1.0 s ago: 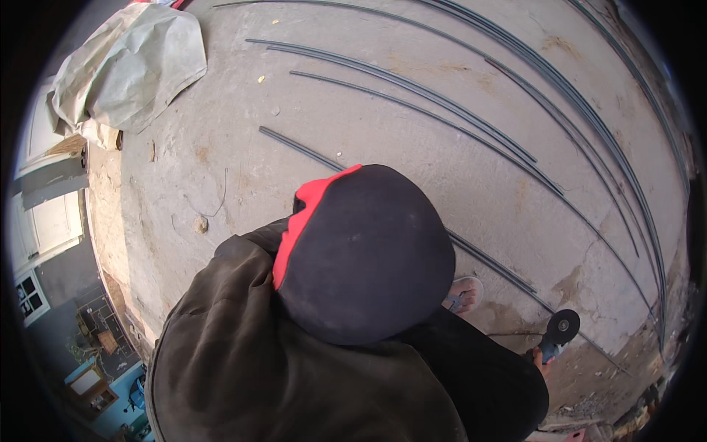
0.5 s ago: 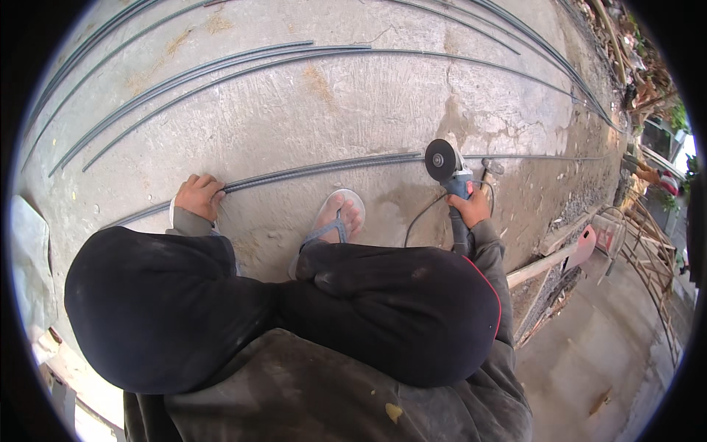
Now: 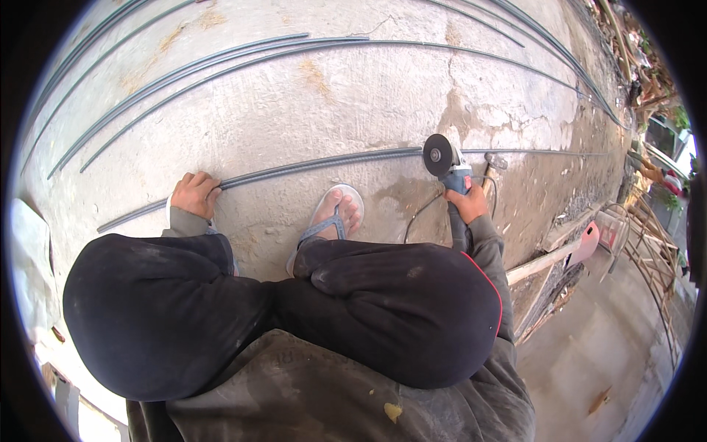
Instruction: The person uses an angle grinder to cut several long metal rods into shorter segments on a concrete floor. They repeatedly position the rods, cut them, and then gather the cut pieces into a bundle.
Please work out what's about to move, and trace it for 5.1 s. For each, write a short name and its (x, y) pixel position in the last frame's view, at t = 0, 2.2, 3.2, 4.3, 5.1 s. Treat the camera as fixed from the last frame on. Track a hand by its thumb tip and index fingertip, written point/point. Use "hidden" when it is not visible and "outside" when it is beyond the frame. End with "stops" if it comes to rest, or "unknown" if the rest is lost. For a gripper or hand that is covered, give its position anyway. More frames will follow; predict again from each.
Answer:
angle grinder: (453, 175) (447, 190) (418, 172) (421, 161) (424, 170)
short steel rod: (268, 171) (220, 92) stops
long steel rod: (359, 159) (352, 154) (335, 151) (307, 153) (310, 153)
left hand: (217, 190)/(218, 182) (206, 186)/(201, 175) (238, 169)/(230, 165) (238, 167)/(232, 161) (239, 166)/(233, 160)
right hand: (447, 193)/(456, 190) (439, 208)/(445, 204) (410, 193)/(420, 189) (414, 182)/(423, 178) (419, 188)/(426, 188)

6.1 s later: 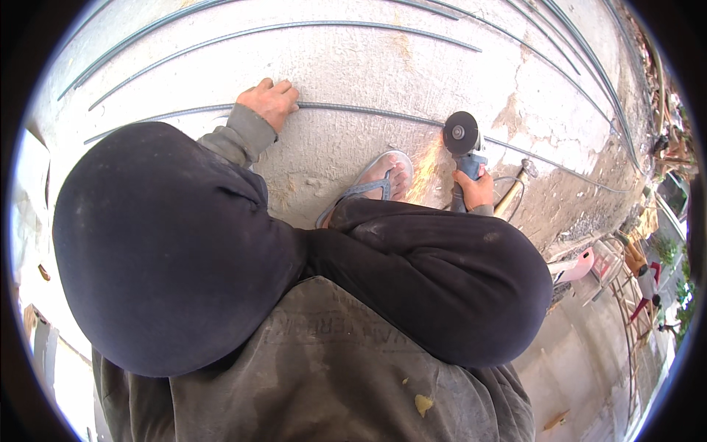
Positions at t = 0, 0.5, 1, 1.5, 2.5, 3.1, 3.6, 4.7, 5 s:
angle grinder: (467, 156) (467, 158) (465, 154) (464, 157) (492, 209) (490, 115) (490, 105) stops
long steel rod: outside outside outside outside (418, 33) (395, 65) (391, 69) (383, 68) (381, 67)
left hand: (292, 106)/(286, 100) (292, 106)/(287, 99) (290, 107)/(286, 99) (289, 107)/(285, 100) (332, 31)/(331, 23) (313, 72)/(330, 65) stops
right hand: (456, 173)/(461, 171) (456, 175)/(460, 172) (457, 170)/(462, 170) (454, 174)/(460, 172) (475, 219)/(478, 216) (482, 132)/(487, 130) (483, 120)/(490, 121) stops

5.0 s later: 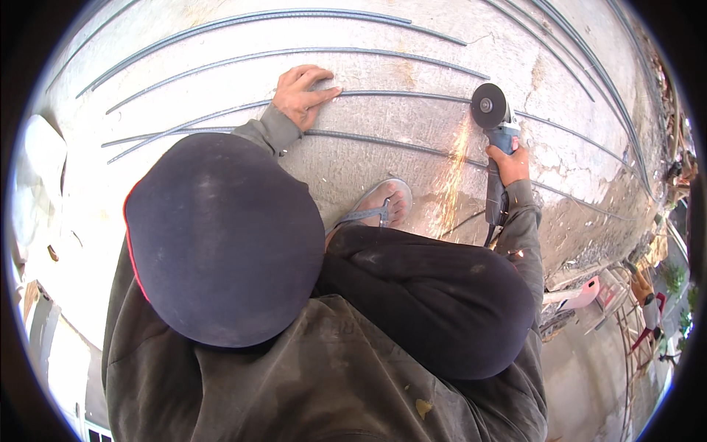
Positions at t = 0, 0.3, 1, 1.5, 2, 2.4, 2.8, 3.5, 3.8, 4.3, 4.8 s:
angle grinder: (499, 133) (499, 133) (498, 134) (499, 134) (499, 139) (514, 206) (515, 254) (472, 248) (479, 248) (472, 241) (511, 262)
long steel rod: (389, 93) (387, 92) (385, 92) (384, 92) (385, 91) (428, 94) (463, 102) (489, 90) (499, 97) (501, 100) (523, 112)
left hand: (320, 94)/(341, 91) (319, 95)/(340, 91) (320, 93)/(341, 90) (321, 93)/(341, 90) (320, 93)/(341, 89) (317, 92)/(335, 88) (323, 91)/(331, 79) (327, 61)/(300, 56) (331, 60)/(301, 58) (331, 61)/(300, 60) (341, 66)/(301, 62)
right hand: (490, 149)/(494, 148) (491, 149)/(493, 149) (490, 149)/(493, 149) (490, 148)/(494, 149) (489, 153)/(494, 151) (532, 217)/(503, 198) (507, 264)/(498, 238) (456, 249)/(461, 245) (464, 239)/(471, 246) (456, 235)/(467, 249) (496, 237)/(518, 244)

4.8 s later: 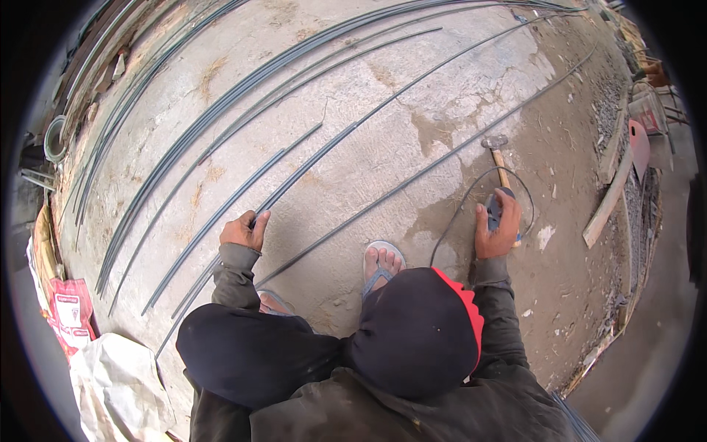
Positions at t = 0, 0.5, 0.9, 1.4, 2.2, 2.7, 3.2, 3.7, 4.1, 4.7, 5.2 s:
long steel rod: (387, 197) (387, 197) (387, 197) (387, 197) (355, 211) (320, 150) (317, 146) (474, 132) (476, 134) (398, 149) (361, 238)
long steel rod: (348, 130) (294, 48) (318, 137) (292, 120) (399, 59) (399, 59) (399, 59) (399, 59) (399, 25) (345, 65) (293, 121)
short steel rod segment: hidden hidden hidden hidden hidden hidden hidden (249, 233) (230, 182) stops
left hand: (267, 213)/(252, 227) (207, 181)/(208, 209) (225, 217)/(207, 233) (222, 208)/(209, 225) (289, 267)/(278, 261) (224, 251)/(213, 266) (232, 246)/(222, 259) (236, 234)/(228, 230) (313, 98)/(305, 90) (223, 189)/(218, 189) (212, 295)/(204, 290)
right hand: (474, 207)/(497, 191) outside (394, 96)/(401, 80) (390, 69)/(401, 52) (421, 175)/(424, 162) (423, 94)/(434, 86) (410, 88)/(423, 77) (419, 177)/(414, 154) (426, 177)/(429, 164) (284, 227)/(283, 218) (296, 123)/(295, 119)

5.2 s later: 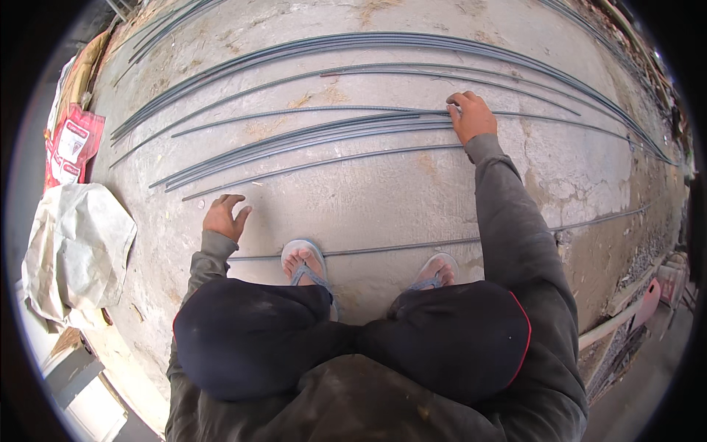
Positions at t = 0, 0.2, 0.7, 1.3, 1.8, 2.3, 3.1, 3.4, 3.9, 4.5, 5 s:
long steel rod: (436, 244) (424, 246) (421, 238) (397, 247) (373, 249) (362, 253) (407, 247) (402, 243) (434, 238) (417, 242) (479, 238)
long steel rod: (464, 112) (428, 105) (505, 118) (408, 81) (377, 79) stops
short steel rod segment: (320, 108) (320, 108) (320, 108) (320, 108) (325, 100) (327, 212) (379, 234) (369, 241) (406, 234) (379, 241) (402, 244)
left hand: (251, 210)/(243, 199) (328, 245)/(325, 230) (338, 248)/(339, 239) (344, 235)/(340, 220) (324, 221)/(318, 209) (338, 236)/(332, 217) (359, 244)/(357, 231) (356, 249)/(353, 235) (361, 242)/(362, 235) (359, 244)/(358, 238) (347, 255)/(342, 245)
right hand: (447, 109)/(447, 104) (408, 105)/(408, 100) (396, 114)/(398, 108) (386, 85)/(387, 77) (366, 106)/(373, 96) (402, 209)/(412, 206) (445, 227)/(443, 221) (438, 235)/(436, 229) (450, 233)/(448, 228) (450, 239)/(448, 233) (535, 309)/(535, 318)

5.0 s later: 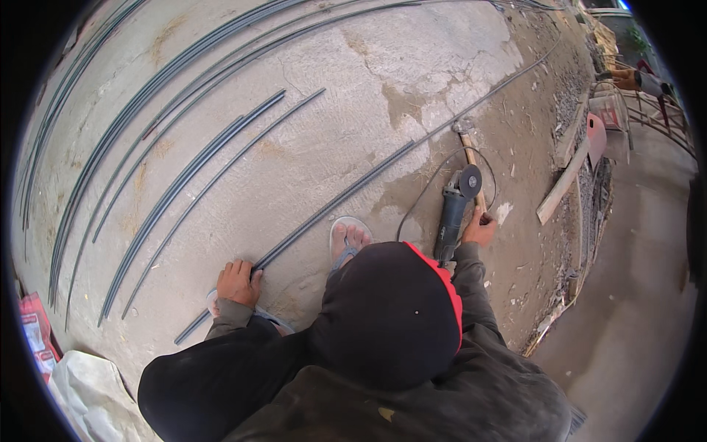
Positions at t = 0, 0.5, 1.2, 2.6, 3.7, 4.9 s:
angle grinder: (455, 208) (456, 206) (594, 261) (499, 189) (499, 160) (450, 149)
long steel rod: (370, 179) (450, 158) (450, 158) (450, 158) (414, 155) (387, 166)
short steel rod segment: (296, 234) (426, 220) (426, 220) (426, 220) (419, 153) (309, 222)
left hand: (262, 274)/(252, 268) (191, 220)/(178, 204) (569, 292)/(558, 259) (479, 256)/(475, 236) (404, 169)/(388, 157) (368, 181)/(363, 176)
right hand: (477, 207)/(484, 214) (438, 218)/(451, 223) (596, 274)/(582, 259) (519, 194)/(493, 190) (494, 178)/(496, 159) (455, 169)/(458, 154)

